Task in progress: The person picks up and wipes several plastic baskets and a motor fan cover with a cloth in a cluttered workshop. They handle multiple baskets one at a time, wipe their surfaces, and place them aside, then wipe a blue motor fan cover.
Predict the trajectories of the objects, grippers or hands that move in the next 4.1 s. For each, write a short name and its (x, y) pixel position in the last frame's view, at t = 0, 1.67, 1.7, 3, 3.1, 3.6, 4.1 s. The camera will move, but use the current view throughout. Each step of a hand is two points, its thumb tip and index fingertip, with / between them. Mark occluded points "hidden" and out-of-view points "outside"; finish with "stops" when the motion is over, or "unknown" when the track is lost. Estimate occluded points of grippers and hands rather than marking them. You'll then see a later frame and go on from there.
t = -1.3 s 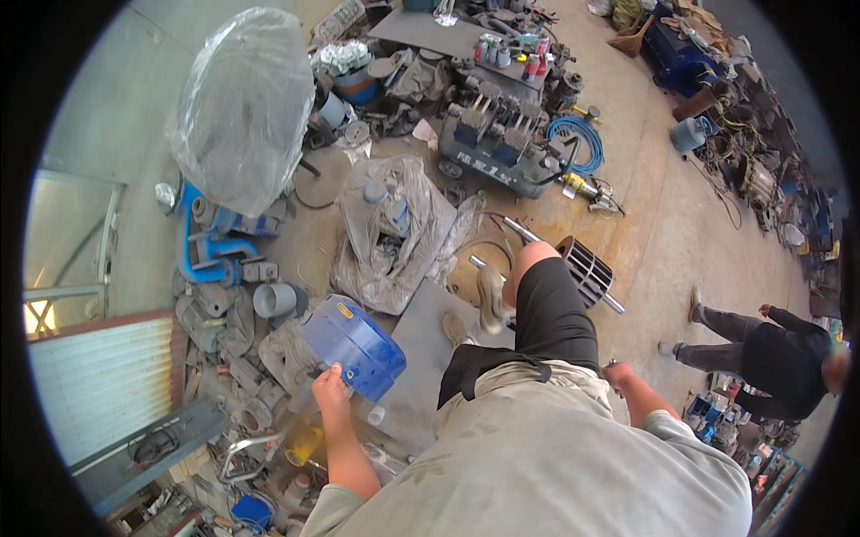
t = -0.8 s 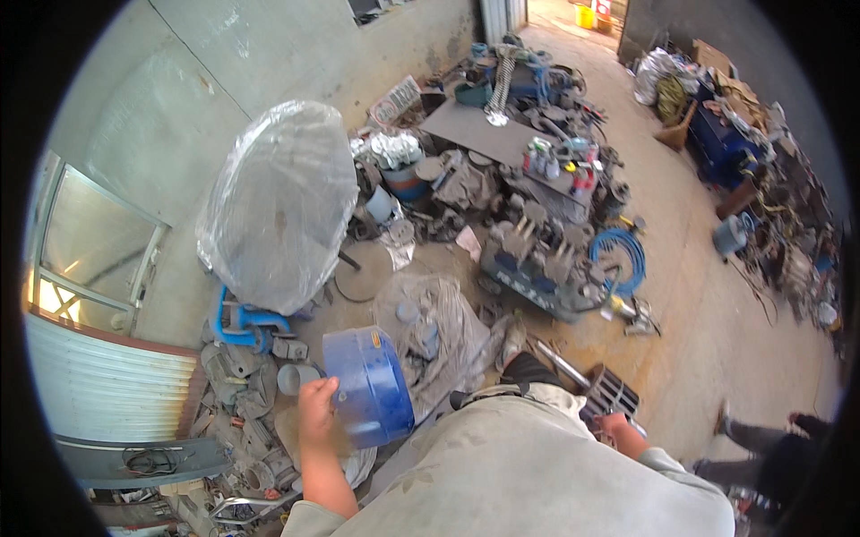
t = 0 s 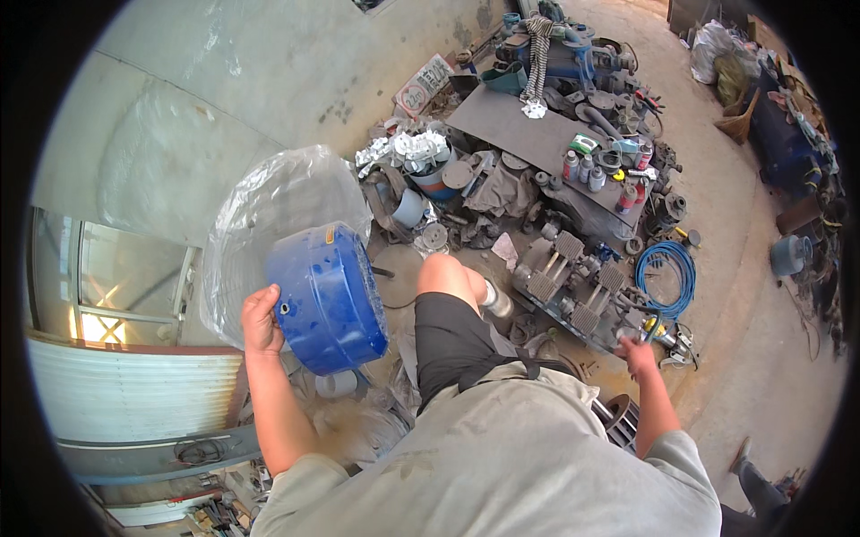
dark blue motor fan cover: (328, 298) (449, 130) (456, 136) (515, 204) (515, 202) (521, 202) (513, 199)
brown fabric strap: hidden (379, 182) (379, 182) (379, 182) (369, 183) (344, 214) (365, 202)
small blue-gray motor fan cover: (410, 208) (410, 208) (410, 208) (410, 208) (410, 208) (410, 208) (391, 206)
left hand: (271, 286)/(281, 295) (415, 137)/(422, 138) (408, 143)/(415, 141) (393, 199)/(392, 216) (374, 202)/(372, 220) (300, 211)/(296, 218) (408, 215)/(402, 221)
right hand: (623, 336)/(621, 341) (477, 141)/(477, 141) (479, 145)/(479, 145) (520, 201)/(527, 201) (518, 200)/(527, 198) (524, 199)/(536, 199) (509, 193)/(527, 197)

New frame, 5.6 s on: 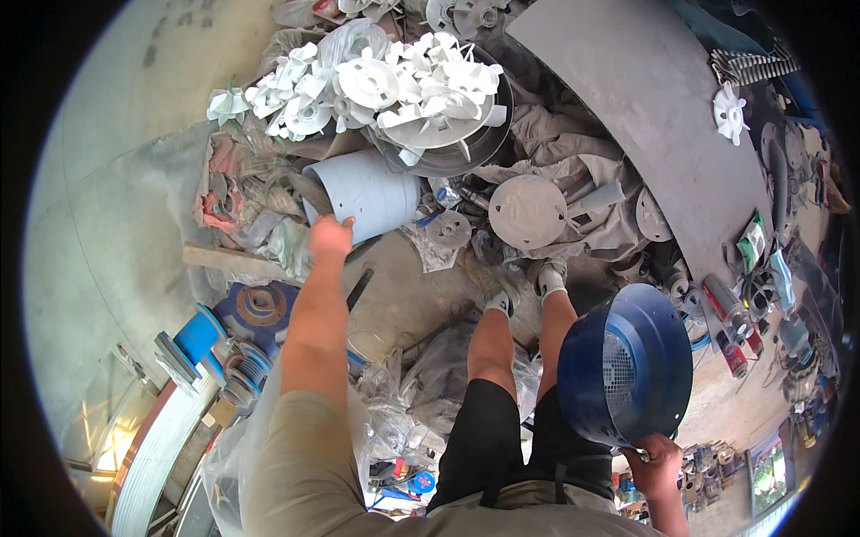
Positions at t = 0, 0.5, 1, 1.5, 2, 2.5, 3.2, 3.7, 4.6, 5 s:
dark blue motor fan cover: (625, 365) (628, 355) (645, 360) (654, 358) (654, 356) (654, 351) (672, 335) (671, 357) (460, 102) (431, 92)
gray fan cover filled with white fan blades: (439, 110) (439, 110) (439, 110) (439, 96) (445, 94) (430, 103) (427, 88) (387, 87) (218, 92) (212, 89)
left hand: (352, 220)/(336, 225) (391, 199)/(379, 203) (432, 141)/(444, 159) (401, 142)/(406, 148) (436, 155)/(443, 175) (432, 170)/(435, 177) (419, 160)/(432, 166) (364, 179)/(385, 187) (247, 194)/(277, 186) (249, 196)/(282, 186)
right hand: (626, 452)/(635, 448) (624, 448)/(634, 444) (619, 446)/(630, 442) (618, 447)/(629, 444) (615, 447)/(626, 443) (614, 450)/(626, 446) (631, 446)/(640, 442) (622, 445)/(626, 440) (474, 190)/(470, 186) (452, 167)/(451, 165)

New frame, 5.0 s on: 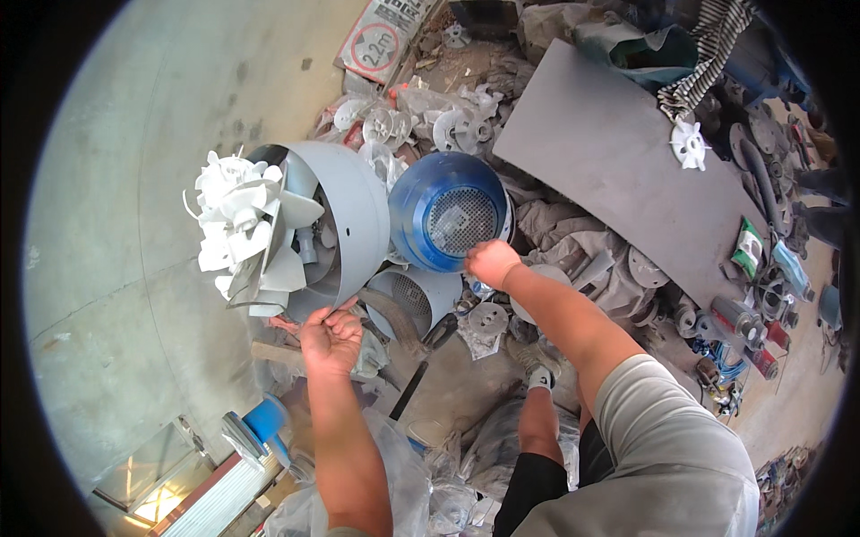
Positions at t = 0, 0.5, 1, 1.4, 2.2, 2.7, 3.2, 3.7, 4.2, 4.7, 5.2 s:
dark blue motor fan cover: (449, 212) (465, 218) (466, 213) (466, 213) (466, 213) (459, 220) (454, 220) (613, 167) stops
gray fan cover filled with white fan blades: (293, 231) (336, 221) (367, 229) (409, 252) (440, 306) (377, 337) (360, 347) (374, 337) (379, 332) (371, 334) (358, 334)
orange motor fan cover: (483, 222) (483, 222) (483, 222) (483, 222) (483, 222) (483, 222) (483, 222) (483, 222) (483, 222) (482, 217) (472, 208)
left hand: (325, 305)/(349, 297) (368, 297)/(392, 291) (402, 304)/(425, 297) (436, 334)/(437, 340) (462, 380)/(460, 388) (427, 403)/(426, 412) (415, 402)/(420, 403) (429, 385)/(434, 387) (430, 379)/(445, 373) (427, 385)/(443, 378) (422, 393)/(423, 401)
right hand: (476, 268)/(476, 267) (498, 274)/(496, 273) (519, 290)/(523, 279) (509, 322)/(510, 278) (531, 318)/(533, 312) (508, 216)/(530, 202) (522, 221)/(528, 221) (677, 225)/(682, 225) (580, 299)/(582, 293) (476, 271)/(478, 272) (479, 249)/(483, 248)

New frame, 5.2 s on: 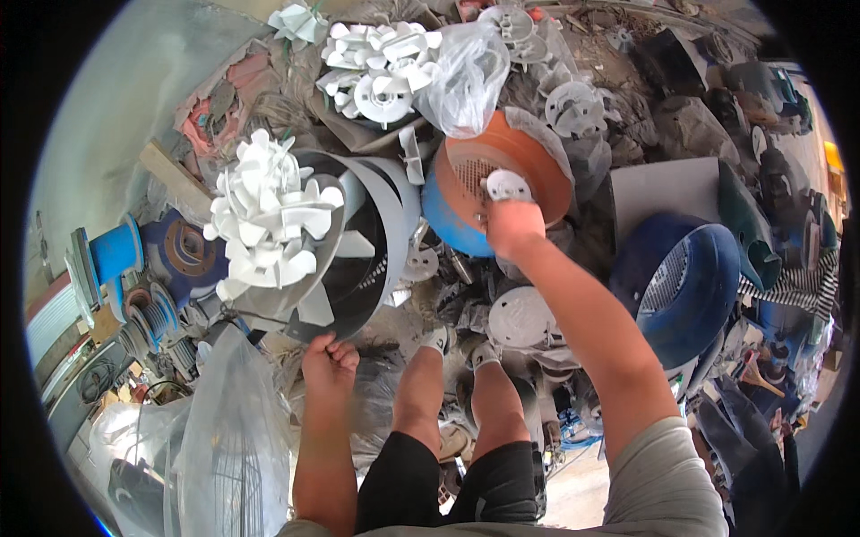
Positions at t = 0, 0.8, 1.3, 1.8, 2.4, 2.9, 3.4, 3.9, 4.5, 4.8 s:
gray fan cover filled with white fan blades: (312, 239) (326, 233) (317, 225) (338, 228) (351, 227) stops
orange motor fan cover: (503, 172) (518, 180) (574, 270) (561, 447) (621, 502) (588, 461) (577, 447) (583, 453) (542, 406) (558, 424)
light blue fan cover with rusty interior: (457, 222) (465, 237) hidden hidden hidden (533, 421) (542, 393) (533, 401) (479, 371) (493, 386)
small white plastic fan impeller: (507, 189) (512, 176) (564, 223) (551, 407) (619, 469) hidden hidden hidden (546, 368) (559, 389)
left hand: (329, 337)/(324, 347) (342, 311)/(357, 309) (338, 289)/(354, 289) (343, 277)/(358, 282) (452, 335)/(445, 338) (522, 375)/(519, 354) (570, 360)/(565, 346) (536, 315)/(520, 305) (477, 285)/(448, 291) (478, 320)/(461, 314)
right hand: (493, 224)/(495, 224) (510, 241)/(520, 236) (563, 405)/(561, 393) (544, 518)/(543, 512) outside/(548, 536) (532, 472)/(538, 462) (536, 448)/(536, 437) (521, 468)/(523, 452) (488, 479)/(499, 478) (543, 462)/(541, 451)

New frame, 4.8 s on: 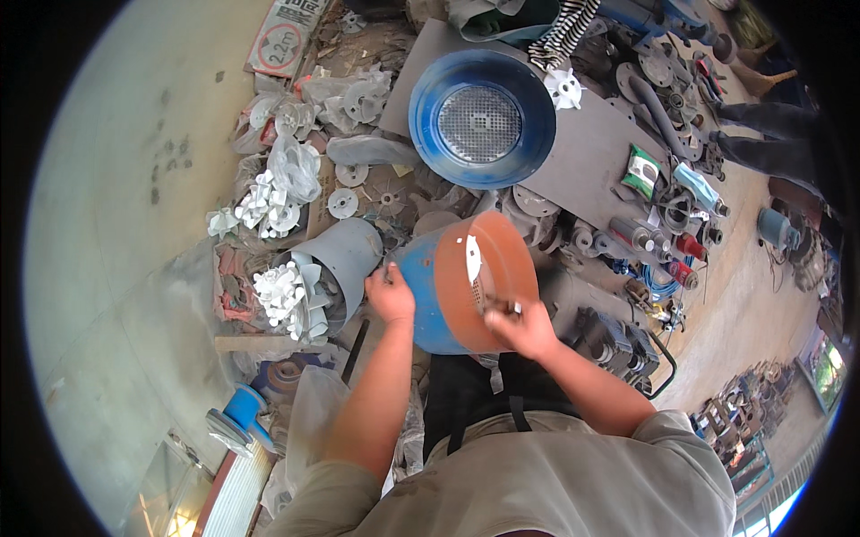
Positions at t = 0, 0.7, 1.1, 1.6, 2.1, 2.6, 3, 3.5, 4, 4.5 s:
orange motor fan cover: (485, 281) (502, 288) (513, 286) (496, 268) (492, 285) (472, 294) (457, 292) (458, 295) (532, 271) (548, 283)
light blue fan cover with rusty interior: (419, 291) (452, 295) (461, 287) (431, 252) (451, 245) (469, 239) (455, 225) (456, 239) (456, 256) (457, 274)
small white plastic fan impeller: (473, 258) hidden hidden (487, 237) (485, 246) (475, 254) (464, 258) (463, 264) (556, 235) (591, 271)
left hand: (393, 265)/(390, 269) (443, 263)/(443, 265) (445, 249)/(442, 259) (433, 269)/(413, 261) (426, 281)/(408, 293) (406, 303)/(398, 308) (387, 310)/(377, 315) (373, 312)/(366, 313) (499, 274)/(455, 263) (582, 272)/(570, 269)
right hand: (487, 315)/(493, 308) (493, 288)/(500, 299) (506, 280)/(514, 293) (468, 332)/(486, 334) (447, 343)/(446, 337) (530, 291)/(539, 284) (528, 285)/(530, 282) (535, 276)/(548, 284) (606, 313)/(610, 325) (609, 333)/(609, 342)

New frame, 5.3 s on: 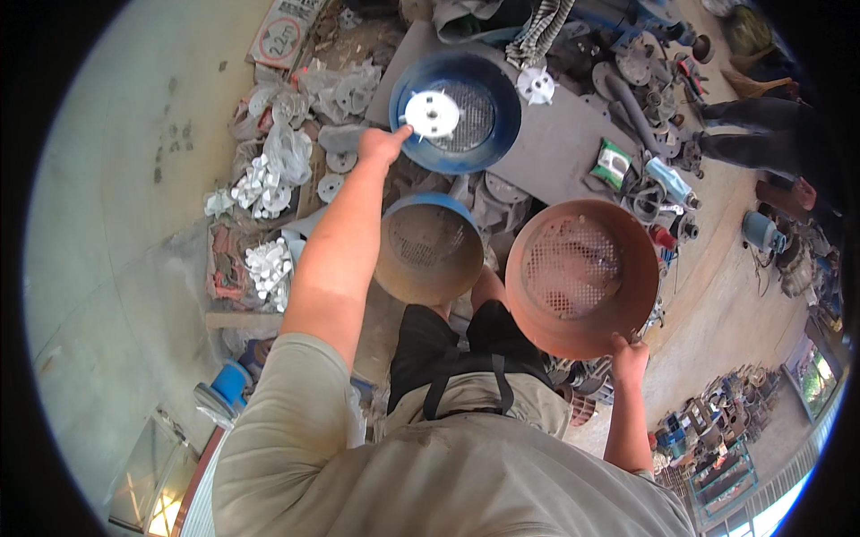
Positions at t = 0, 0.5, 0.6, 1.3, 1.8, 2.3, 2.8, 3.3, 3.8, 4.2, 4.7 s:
orange motor fan cover: (582, 278) (582, 262) (581, 255) (589, 252) (580, 235) (585, 132) (575, 145) stops
light blue fan cover with rusty interior: (427, 250) (427, 250) (431, 247) (432, 252) (368, 244) (345, 257) (349, 249) (333, 252) (327, 196) (334, 228) (321, 192)
small white plastic fan impeller: (431, 114) (432, 121) (432, 121) (432, 121) (432, 121) (432, 121) (432, 121) (434, 121) (472, 125) (536, 206) (513, 285)
left hand: (407, 131)/(387, 143) (383, 251)/(360, 259) (385, 262)/(364, 269) (367, 266)/(357, 270) (306, 285)/(303, 287) (311, 301)/(317, 301) (328, 305)/(340, 310) (349, 331)/(351, 337) (347, 299)/(350, 315) (339, 314)/(341, 321) (344, 239)/(351, 238)
right hand: (617, 334)/(615, 339) (601, 329)/(598, 335) (596, 324)/(591, 330) (583, 321)/(576, 328) (581, 296)/(572, 306) (593, 194)/(590, 198) (570, 192)/(561, 198) (456, 135)/(465, 142) (493, 137)/(502, 139) (556, 219)/(554, 222) (537, 291)/(536, 294)

